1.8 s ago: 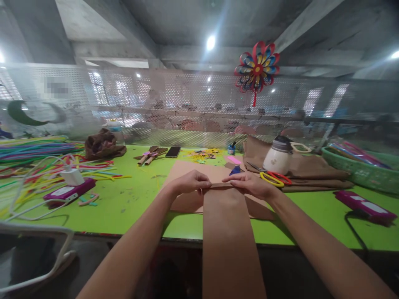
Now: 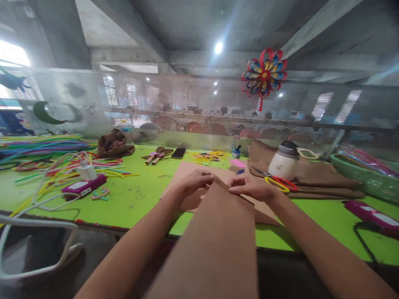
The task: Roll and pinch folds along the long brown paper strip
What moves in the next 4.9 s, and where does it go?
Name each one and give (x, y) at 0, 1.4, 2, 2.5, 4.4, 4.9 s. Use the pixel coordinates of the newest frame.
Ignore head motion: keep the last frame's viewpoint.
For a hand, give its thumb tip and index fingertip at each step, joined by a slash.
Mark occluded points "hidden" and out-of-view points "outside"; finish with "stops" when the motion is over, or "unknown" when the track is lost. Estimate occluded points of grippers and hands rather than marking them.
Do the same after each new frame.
long brown paper strip: (218, 239) (225, 250) (226, 253) (226, 251) stops
right hand: (229, 190)/(230, 191) (226, 199)/(224, 200) (226, 199)/(226, 199) (232, 198)/(231, 201) (241, 205)/(237, 205) unknown

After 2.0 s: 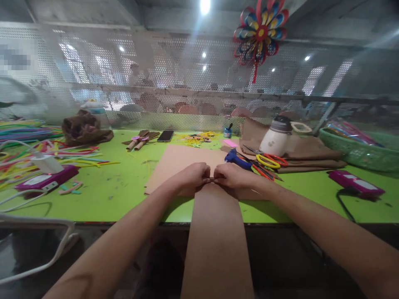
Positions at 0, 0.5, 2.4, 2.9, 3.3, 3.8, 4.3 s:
long brown paper strip: (217, 233) (217, 231) (218, 230) (219, 231) (220, 226) (224, 224) (226, 226)
left hand: (209, 181)/(207, 180) (209, 180)/(207, 181) (201, 183)/(209, 183) (208, 182)/(208, 186) (205, 167)/(210, 168) (213, 175)/(206, 184) (217, 179)/(206, 185)
right hand: (216, 181)/(217, 181) (222, 180)/(221, 183) (232, 186)/(228, 186) unknown

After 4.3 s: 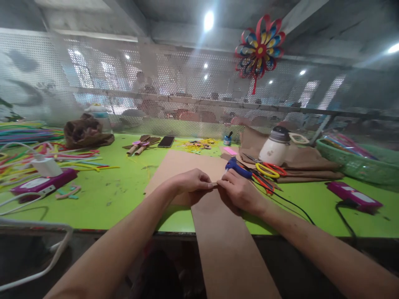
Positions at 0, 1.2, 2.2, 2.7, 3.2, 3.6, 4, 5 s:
long brown paper strip: (227, 237) (218, 232) (219, 236) (224, 235) (226, 239) (230, 239) (229, 242) (233, 228)
left hand: (218, 188)/(207, 193) (214, 182)/(216, 182) (216, 183)/(216, 185) (209, 184)/(211, 186) (214, 188)/(213, 193) (214, 186)/(207, 193) (213, 187)/(209, 194) (218, 194)/(216, 200)
right hand: (223, 187)/(219, 188) (225, 183)/(225, 182) (221, 184)/(220, 187) (227, 182)/(231, 189) (225, 188)/(228, 194) (227, 184)/(231, 191) (229, 183)/(236, 193) (233, 199)/(222, 192)

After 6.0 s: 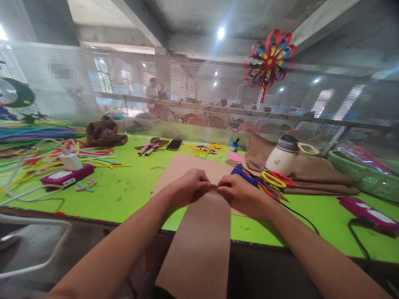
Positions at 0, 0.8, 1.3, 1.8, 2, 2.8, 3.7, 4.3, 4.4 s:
long brown paper strip: (204, 235) (213, 241) (213, 241) (215, 241) (215, 241) (206, 235) (215, 237) (224, 238) (222, 238)
right hand: (220, 191)/(219, 194) (224, 192)/(224, 194) (226, 193)/(226, 195) (230, 197)/(226, 198) (231, 199)/(227, 198) (222, 193)/(220, 194) (221, 186)/(221, 187) (222, 185)/(227, 193) (223, 186)/(228, 194)

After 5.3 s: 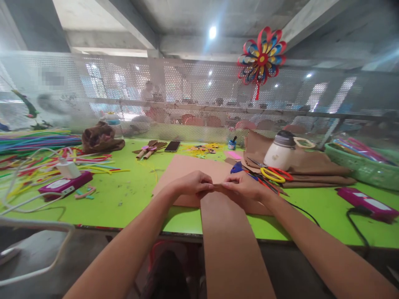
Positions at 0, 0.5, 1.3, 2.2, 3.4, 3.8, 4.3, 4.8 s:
long brown paper strip: (231, 238) (233, 233) (235, 232) (220, 244) (223, 240) (222, 240) (226, 241) (221, 242)
left hand: (216, 189)/(207, 195) (214, 184)/(205, 192) (219, 188)/(213, 197) (216, 192)/(215, 192) (215, 191)/(215, 193) (209, 191)/(214, 193) (209, 194)/(215, 194) (220, 191)/(216, 190)
right hand: (223, 186)/(226, 192) (229, 179)/(235, 185) (234, 197)/(219, 181) (221, 193)/(219, 194) (226, 193)/(224, 195) (230, 195)/(227, 196) (232, 196)/(231, 198) (224, 192)/(230, 195)

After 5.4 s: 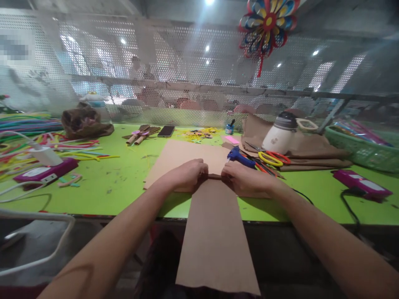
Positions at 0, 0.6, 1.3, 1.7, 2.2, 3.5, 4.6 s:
long brown paper strip: (216, 224) (216, 226) (216, 224) (212, 224) (218, 218) (234, 219) (221, 226)
left hand: (197, 181)/(205, 179) (201, 177)/(204, 181) (211, 172)/(204, 179) (210, 173)/(207, 179) (213, 172)/(213, 174) (209, 173)/(203, 179) (211, 175)/(207, 181)
right hand: (230, 182)/(228, 185) (225, 180)/(226, 183) (219, 176)/(221, 181) (220, 174)/(215, 168) (220, 170)/(220, 172) (225, 163)/(225, 169) (219, 174)/(219, 179)

